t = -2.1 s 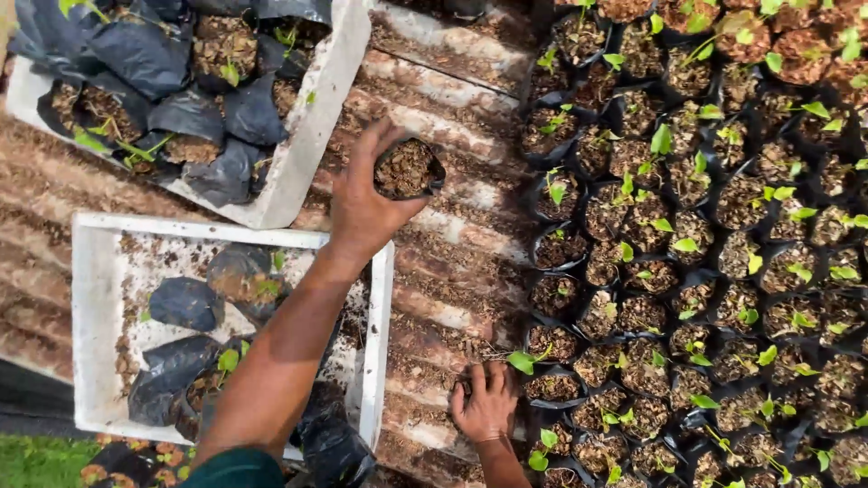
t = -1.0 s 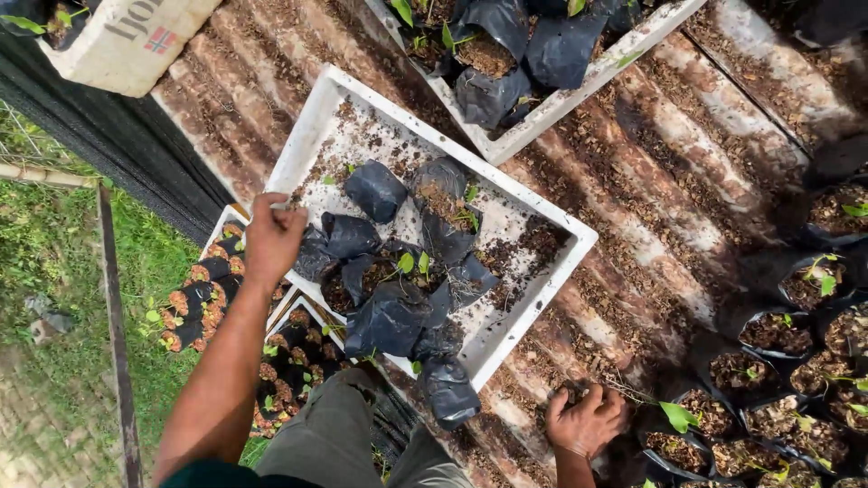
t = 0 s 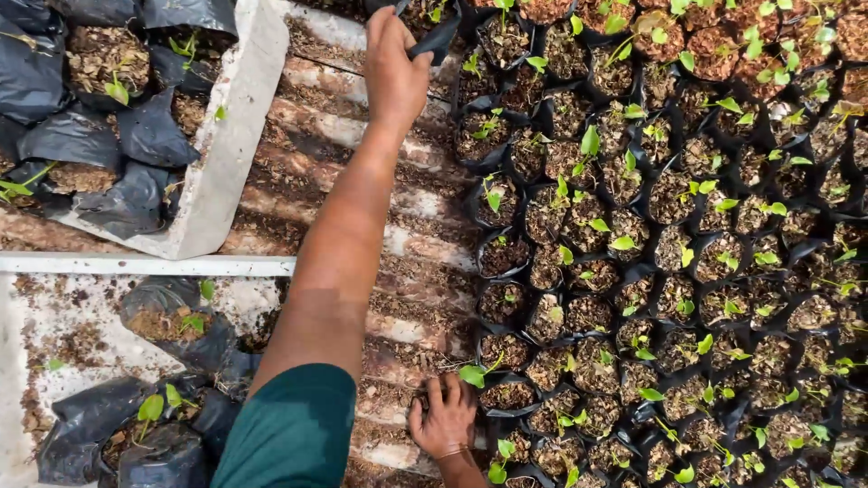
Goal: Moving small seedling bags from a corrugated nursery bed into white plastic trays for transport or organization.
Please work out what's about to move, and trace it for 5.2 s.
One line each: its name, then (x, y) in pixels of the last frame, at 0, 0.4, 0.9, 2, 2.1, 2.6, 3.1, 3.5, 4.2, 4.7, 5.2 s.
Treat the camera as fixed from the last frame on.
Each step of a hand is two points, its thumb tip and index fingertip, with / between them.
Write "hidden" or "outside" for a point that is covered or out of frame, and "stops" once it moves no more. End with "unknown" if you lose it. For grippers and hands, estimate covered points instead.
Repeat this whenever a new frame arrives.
black seedling bag with tiny sprout: (429, 27) (451, 32) (475, 67) (475, 67) (475, 67) (475, 67) hidden hidden hidden hidden hidden
black seedling bag with one leaf: (217, 418) (217, 418) (217, 418) (217, 418) (217, 418) (217, 418) (217, 418) (217, 418) (193, 457) outside (393, 481)
black seedling bag with small sprout: outside outside outside outside outside outside outside outside outside outside (289, 484)
left hand: (424, 56)/(408, 56) (448, 33)/(412, 14) (422, 18)/(402, 15) (442, 16)/(430, 4) (449, 13)/outside (397, 342)/(399, 326) outside outside outside/(159, 457) outside outside
right hand: (415, 404)/(432, 379) (414, 407)/(428, 384) (415, 407)/(431, 381) (414, 408)/(430, 384) (414, 409)/(430, 387) (419, 407)/(436, 385) (415, 398)/(430, 372) (414, 404)/(425, 384) outside outside outside

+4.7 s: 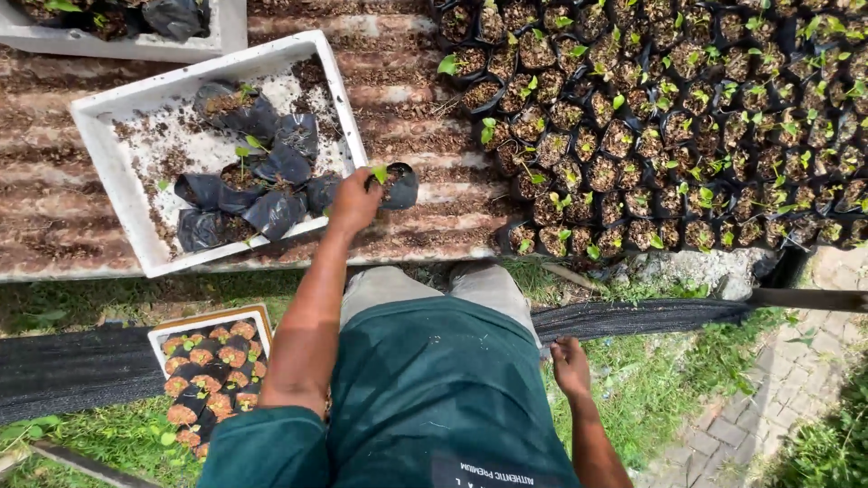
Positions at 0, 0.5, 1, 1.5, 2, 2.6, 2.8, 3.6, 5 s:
black seedling bag with one leaf: (393, 186) (422, 181) (422, 181) (422, 181) (422, 181) (422, 181) (425, 180) (491, 192) (493, 190)
black seedling bag with small sprout: (351, 196) (351, 193) (392, 214) (503, 219) stops
wide black seedling bag: (275, 213) (275, 213) (275, 213) (275, 213) (275, 213) (275, 213) (275, 213) (275, 213) (307, 195)
left hand: (378, 189)/(374, 172) (397, 189)/(389, 180) (376, 220)/(367, 221) (487, 213)/(481, 215) (502, 225)/(485, 220) (461, 216)/(448, 212) (441, 200)/(397, 173) (487, 187)/(471, 181) (322, 220)/(312, 222)
right hand: (553, 346)/(555, 345) (608, 336)/(610, 329) (539, 256)/(536, 243) (535, 245)/(529, 215) (527, 246)/(523, 215) (527, 247)/(522, 216) (527, 247)/(525, 216) (518, 231)/(512, 194) (510, 257)/(518, 230)

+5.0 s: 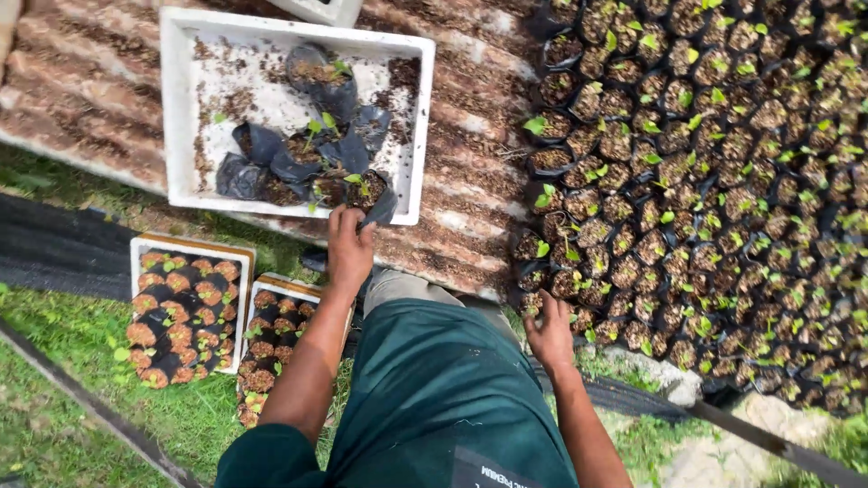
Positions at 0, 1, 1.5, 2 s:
wide black seedling bag: (370, 197) (526, 211) stops
crumpled black seedling bag: (369, 192) (369, 192) (363, 187) (369, 173)
left hand: (373, 222)/(363, 220) (518, 224)/(504, 203) (402, 185)/(388, 173) (383, 189)/(381, 191)
right hand: (524, 317)/(541, 295) (589, 369)/(606, 351) (574, 392)/(592, 377) (564, 397)/(577, 383)

